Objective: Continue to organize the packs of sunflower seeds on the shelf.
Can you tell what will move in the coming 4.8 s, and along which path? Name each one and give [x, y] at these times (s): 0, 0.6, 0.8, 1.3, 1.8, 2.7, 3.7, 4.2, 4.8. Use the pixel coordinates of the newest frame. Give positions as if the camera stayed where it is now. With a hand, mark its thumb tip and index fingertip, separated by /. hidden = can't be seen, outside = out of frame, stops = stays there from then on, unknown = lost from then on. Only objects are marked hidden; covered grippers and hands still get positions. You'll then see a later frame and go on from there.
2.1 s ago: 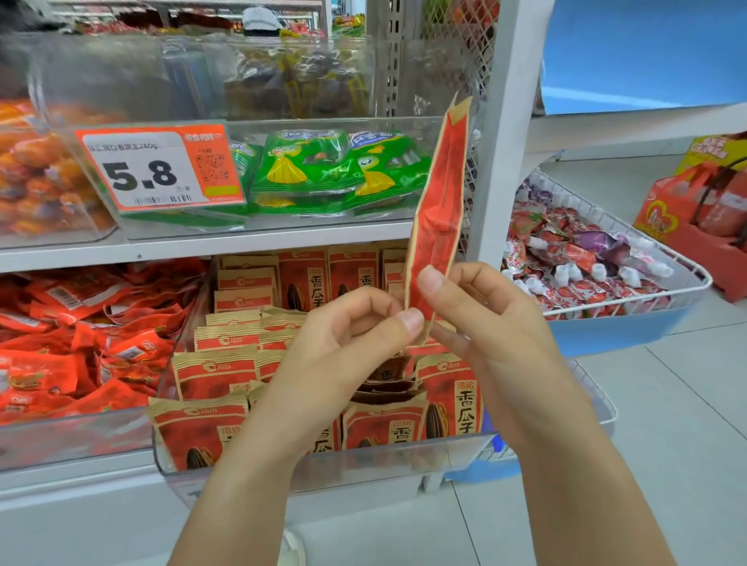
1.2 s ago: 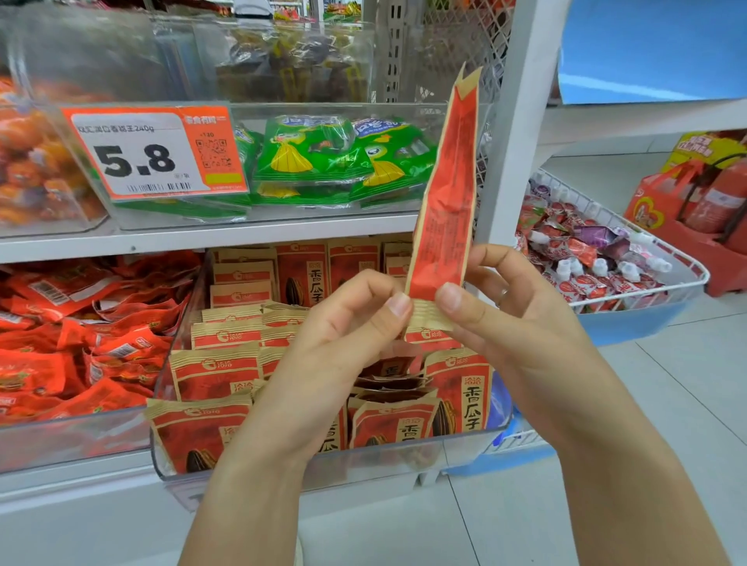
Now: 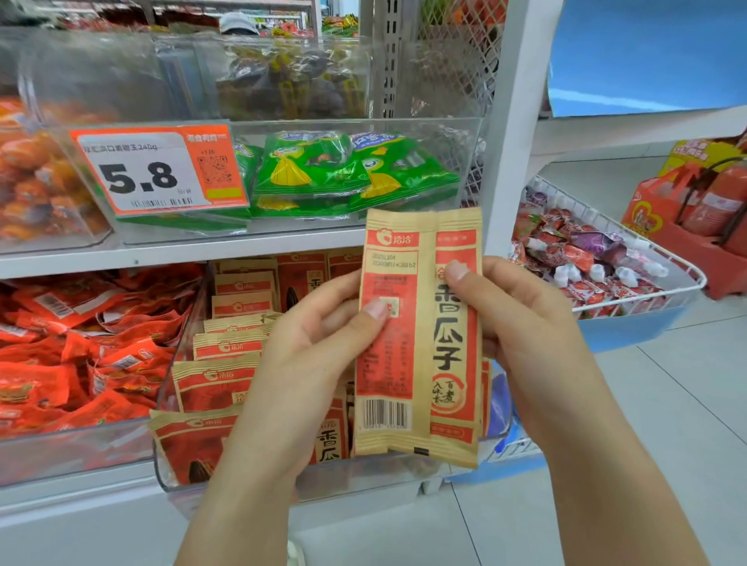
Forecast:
red and tan sunflower seed pack: [420, 336] [396, 374] [398, 375] [408, 380] [347, 332] [463, 242] [464, 220] [465, 226] [457, 238]
left hand: [389, 311]/[401, 273] [425, 299]/[387, 281] [414, 288]/[382, 285] [391, 278]/[401, 290] [299, 246]/[306, 262] [440, 311]/[408, 294] [411, 292]/[425, 316] [430, 310]/[433, 314] [435, 323]/[435, 318]
right hand: [448, 268]/[432, 286] [446, 264]/[420, 306] [442, 268]/[416, 310] [445, 261]/[422, 308] [364, 385]/[343, 333] [468, 263]/[456, 244] [441, 285]/[429, 231] [454, 292]/[461, 216] [454, 299]/[459, 227]

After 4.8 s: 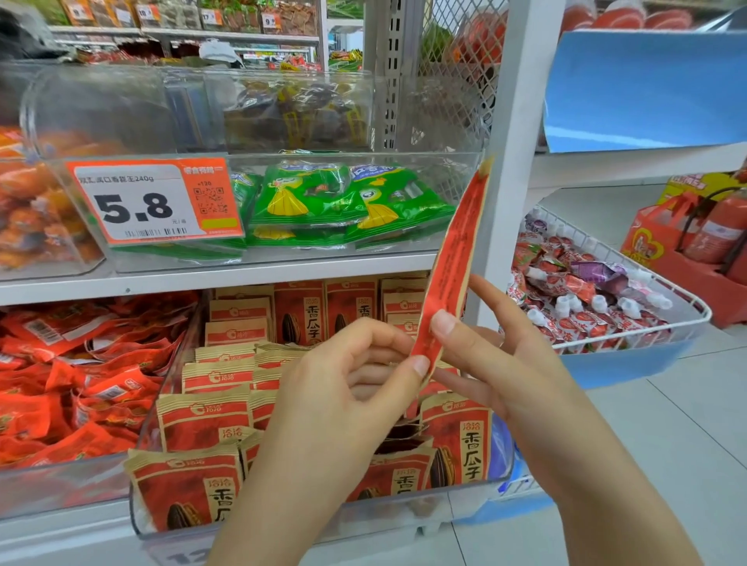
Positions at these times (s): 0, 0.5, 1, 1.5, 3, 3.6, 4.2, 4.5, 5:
red and tan sunflower seed pack: [453, 274] [383, 341] [458, 413] [460, 410] [417, 305] [364, 329] [351, 327] [352, 327] [321, 335]
left hand: [431, 362]/[430, 357] [385, 307]/[377, 305] [472, 386]/[438, 372] [464, 370]/[449, 360] [373, 322]/[371, 278] [345, 352]/[334, 317] stops
right hand: [449, 340]/[455, 260] [397, 404]/[391, 301] [463, 316]/[437, 307] [470, 312]/[444, 311] [415, 325]/[417, 303] [384, 327]/[380, 317] [389, 316]/[381, 318] [393, 312]/[384, 313] [362, 341]/[362, 332]

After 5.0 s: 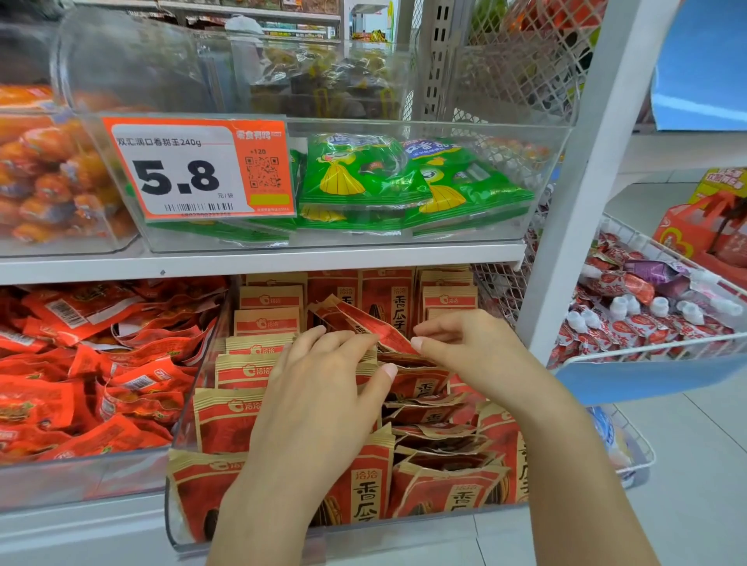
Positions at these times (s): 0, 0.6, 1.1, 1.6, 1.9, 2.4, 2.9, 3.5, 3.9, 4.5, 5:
red and tan sunflower seed pack: [368, 330] [378, 330] [410, 329] [412, 311] [408, 320] [407, 318] [407, 317] [414, 318] [414, 318] [416, 327] [417, 335]
red and tan sunflower seed pack: hidden hidden hidden hidden hidden hidden hidden [408, 368] [405, 361] [428, 325] [541, 307]
left hand: [396, 349]/[380, 311] [328, 308]/[337, 294] [396, 315]/[387, 307] [383, 289]/[367, 316] [372, 308]/[375, 299] [384, 299]/[376, 303] [395, 289]/[369, 288] [430, 345]/[389, 354] [399, 349]/[393, 349] [411, 305]/[406, 291] [402, 321]/[414, 308]
right hand: [409, 338]/[407, 328] [432, 347]/[418, 344] [431, 344]/[419, 350] [431, 355]/[420, 343] [427, 354]/[416, 342] [427, 353]/[414, 345] [427, 355]/[415, 337] [453, 367]/[434, 328] [460, 358]/[438, 329] [462, 334]/[461, 298] [524, 316]/[528, 302]

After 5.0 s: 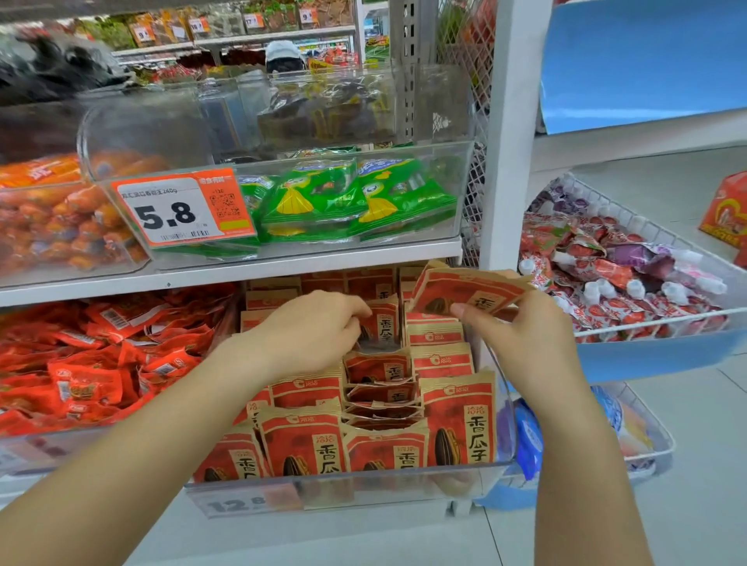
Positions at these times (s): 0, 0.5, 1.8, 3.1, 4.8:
red and tan sunflower seed pack: [376, 324] [376, 306] [344, 317] stops
red and tan sunflower seed pack: [467, 295] [472, 295] [438, 363] [435, 305] [426, 381]
left hand: [357, 313]/[375, 302] [378, 321]/[393, 301] [409, 388]/[430, 381] [414, 339]/[396, 286] [446, 303]/[459, 350]
right hand: [452, 304]/[460, 292] [459, 299]/[467, 294] [458, 341]/[439, 351] [473, 296]/[439, 287] [467, 262]/[442, 270]

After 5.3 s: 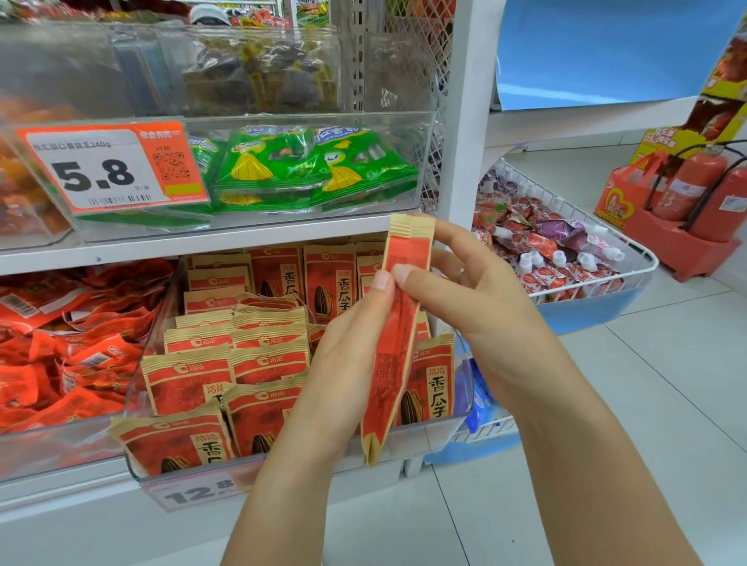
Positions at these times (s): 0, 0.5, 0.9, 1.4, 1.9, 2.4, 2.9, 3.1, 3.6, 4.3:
red and tan sunflower seed pack: [393, 336] [445, 321] [337, 223] [328, 228] [341, 235] [410, 272] [410, 307] [404, 347] [380, 347] [387, 346]
right hand: [396, 277]/[392, 222] [446, 241]/[446, 213] [373, 319]/[365, 251] [372, 309]/[352, 248] [385, 346]/[363, 250] [426, 277]/[409, 258] [450, 241]/[436, 256] [420, 264]/[407, 266] [398, 268]/[380, 290] [402, 259]/[385, 293]

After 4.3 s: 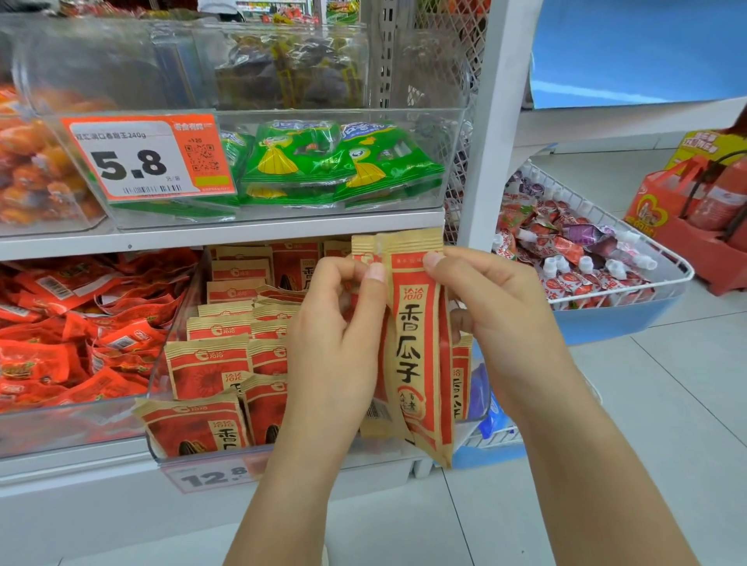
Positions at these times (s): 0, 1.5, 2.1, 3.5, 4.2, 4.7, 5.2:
red and tan sunflower seed pack: [405, 344] [454, 232] [466, 230] [457, 214] [426, 291] [394, 342] [400, 338]
left hand: [383, 261]/[388, 275] [389, 290]/[402, 296] [414, 313]/[414, 294] [426, 289]/[447, 310] [424, 293]/[417, 280] [329, 255]/[347, 258] [329, 253]/[347, 258]
right hand: [424, 257]/[406, 290] [433, 243]/[423, 249] [444, 243]/[436, 251] [448, 239]/[449, 200] [414, 266]/[417, 217] [369, 323]/[355, 267] [356, 317]/[346, 268]

